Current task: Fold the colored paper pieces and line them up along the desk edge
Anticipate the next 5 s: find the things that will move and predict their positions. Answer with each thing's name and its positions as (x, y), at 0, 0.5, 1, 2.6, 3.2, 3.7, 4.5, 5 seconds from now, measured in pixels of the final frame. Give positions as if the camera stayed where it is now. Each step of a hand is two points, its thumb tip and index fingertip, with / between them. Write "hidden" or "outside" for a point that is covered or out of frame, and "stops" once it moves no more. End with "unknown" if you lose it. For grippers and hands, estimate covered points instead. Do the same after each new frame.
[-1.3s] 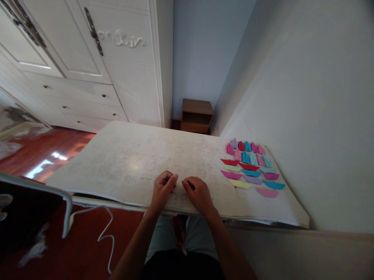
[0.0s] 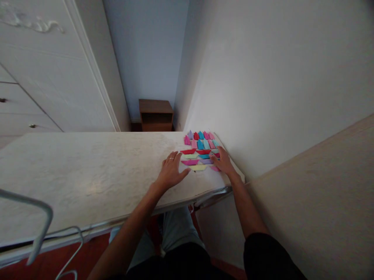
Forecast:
red paper boat: (188, 152) (186, 154) (156, 164) (69, 176) stops
red paper boat: (203, 152) (198, 152) (173, 149) stops
yellow paper boat: (198, 167) (198, 168) (162, 180) (88, 189) stops
blue paper boat: hidden (202, 161) (168, 172) hidden hidden (164, 163) stops
light blue paper boat: hidden hidden (176, 157) (160, 150) stops
small blue folded paper: (200, 145) (200, 145) (200, 145) (200, 145) (202, 146) (200, 148) (135, 141) (107, 170)
small blue folded paper: (201, 135) (201, 135) (201, 135) (201, 135) (202, 139) (204, 143) (201, 145) (199, 146)
small red folded paper: (196, 136) (196, 136) (196, 136) (196, 136) (199, 144) (203, 150) (201, 152) (199, 153)
small magenta folded paper: (206, 135) (206, 135) (206, 135) (206, 135) (207, 142) (210, 146) (202, 147) (142, 144)
small pink folded paper: (211, 144) (211, 144) (211, 144) hidden hidden hidden hidden (144, 163)
small light blue folded paper: (206, 145) (206, 145) (206, 145) hidden hidden hidden (192, 157) (135, 162)
left hand: (188, 169)/(181, 154) (202, 171)/(198, 158) (166, 184)/(167, 169) (197, 150)/(194, 136) (205, 153)/(202, 142) (201, 150)/(203, 149) (136, 145)/(137, 142) (110, 168)/(102, 159)
right hand: (210, 154)/(216, 147) (201, 164)/(202, 156) (166, 178)/(167, 167) (204, 140)/(207, 136) (206, 145)/(208, 139) (207, 148)/(211, 142) (199, 152)/(202, 147) (135, 153)/(141, 143)

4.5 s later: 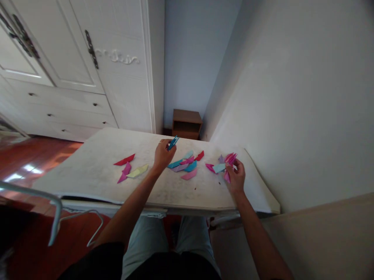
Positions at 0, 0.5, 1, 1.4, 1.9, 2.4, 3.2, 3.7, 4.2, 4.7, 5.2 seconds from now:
small blue folded paper: (172, 143) (148, 163) (152, 164) stops
small blue folded paper: (230, 157) (229, 158) (229, 158) (229, 158) (229, 158) (226, 158) (205, 150) (164, 160) (157, 165) (151, 164) (149, 164)
small lavender folded paper: (221, 159) (221, 159) (221, 159) (221, 159) (221, 159) (221, 160) (207, 157) (171, 170) (161, 172) (147, 170) (131, 167)
small red folded paper: (229, 164) (228, 165) (228, 165) (228, 165) (228, 165) hidden hidden (174, 165) (189, 158) (193, 164) (193, 165)
small magenta folded paper: (231, 159) (175, 147) (171, 150) stops
small pink folded paper: hidden hidden (147, 167) (143, 163) (143, 160) stops
small pink folded paper: hidden (176, 163) (184, 165) (181, 168) stops
small light blue folded paper: (219, 167) (169, 160) (164, 161) stops
small light blue folded paper: hidden hidden hidden (197, 167) (202, 175) stops
left hand: (174, 147)/(175, 144) (152, 161)/(148, 153) (147, 173)/(148, 160) (140, 165)/(142, 159) (141, 162)/(143, 157) (198, 186)/(198, 170) (193, 165)/(188, 155) (170, 166)/(168, 161) (158, 169)/(154, 160) (144, 171)/(149, 155) (136, 167)/(134, 158)
right hand: (228, 164)/(232, 159) (171, 153)/(176, 146) (179, 154)/(180, 153) (198, 155)/(198, 155) (204, 175)/(204, 167) (218, 161)/(223, 154) (201, 157)/(206, 146) (173, 179)/(169, 160) (189, 158)/(188, 154) (199, 162)/(200, 154) (202, 169)/(205, 161)

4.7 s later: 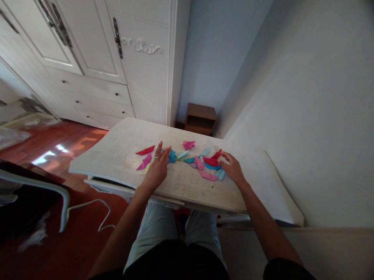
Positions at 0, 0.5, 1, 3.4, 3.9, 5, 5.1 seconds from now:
magenta paper boat: (144, 162) hidden hidden (147, 154) (140, 155) stops
pink paper boat: (209, 176) (209, 176) (192, 179) (203, 174) stops
blue paper boat: (189, 160) (189, 160) (181, 160) (192, 166) stops
small blue folded paper: (170, 156) (170, 156) (165, 153) hidden hidden (159, 148) (159, 148)
small blue folded paper: (172, 156) (148, 145) stops
small lavender folded paper: (168, 162) (154, 158) (161, 158) hidden hidden (159, 167) (160, 170)
small red folded paper: (211, 161) (211, 162) (191, 157) (197, 150) hidden hidden hidden
small pink folded paper: (164, 149) (164, 149) (164, 149) (168, 143) (159, 141) stops
small pink folded paper: (199, 163) (199, 163) (185, 171) (201, 168) stops
left hand: (164, 163)/(170, 147) (158, 158)/(156, 148) (169, 160)/(160, 148) (175, 158)/(173, 148) (160, 153)/(163, 146) (153, 173)/(158, 168) (153, 175)/(158, 170)
right hand: (218, 160)/(219, 152) (220, 167)/(223, 160) (189, 163)/(194, 154) (199, 151)/(202, 144) (186, 150)/(188, 142) (183, 152)/(182, 150) (185, 149)/(183, 147)

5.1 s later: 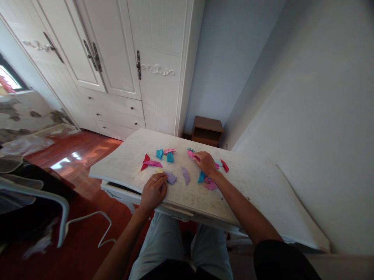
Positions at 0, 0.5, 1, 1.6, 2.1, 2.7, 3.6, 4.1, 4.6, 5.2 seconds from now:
blue paper boat: (202, 177) (202, 177) (202, 177) (202, 177) (202, 177) (202, 177) (202, 177) (202, 177) (202, 177) (195, 171)
small magenta folded paper: hidden (196, 157) (201, 157) (201, 157) (195, 154) (186, 152) (177, 155) stops
left hand: (164, 182)/(169, 178) (163, 181)/(168, 174) (159, 181)/(165, 172) (197, 168)/(201, 162) (203, 160)/(208, 156) (189, 154)/(189, 146) (215, 196)/(220, 185) (204, 186)/(206, 180) (200, 185)/(202, 178) (203, 187)/(205, 180)
right hand: (194, 159)/(193, 157) (193, 158)/(189, 154) (216, 164)/(215, 159) (222, 170)/(218, 163) (221, 173)/(213, 166) (221, 172)/(215, 167) (219, 172)/(213, 164) (216, 165)/(209, 156) (213, 176)/(204, 171) (217, 177)/(213, 170)

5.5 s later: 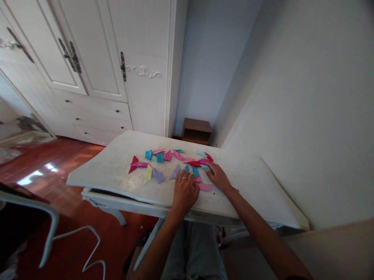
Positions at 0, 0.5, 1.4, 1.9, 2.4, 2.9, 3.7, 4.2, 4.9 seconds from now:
left hand: (194, 184)/(196, 177) (193, 182)/(194, 176) (195, 184)/(196, 178) (183, 176)/(187, 172) (148, 159)/(151, 154) (145, 156)/(148, 150) (155, 149)/(156, 143) (155, 146)/(157, 142) (185, 161)/(187, 158)
right hand: (206, 170)/(204, 163) (200, 171)/(198, 163) (199, 171)/(195, 163) (202, 168)/(198, 164) (202, 169)/(198, 166) stops

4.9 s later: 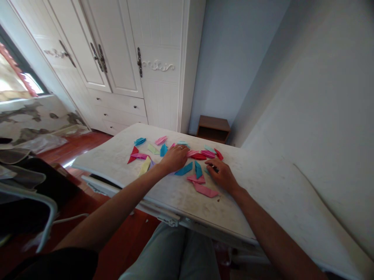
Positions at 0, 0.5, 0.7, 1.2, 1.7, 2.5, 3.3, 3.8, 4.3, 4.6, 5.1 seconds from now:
left hand: (187, 156)/(190, 153) (188, 156)/(190, 151) (189, 157)/(189, 154) (188, 148)/(189, 147) (192, 180)/(185, 186) (186, 176)/(177, 184) stops
right hand: (208, 166)/(204, 164) (207, 166)/(203, 165) (207, 167)/(203, 166) (207, 167)/(203, 166) (223, 155)/(220, 158) (228, 177)/(239, 190) (227, 179)/(235, 191) stops

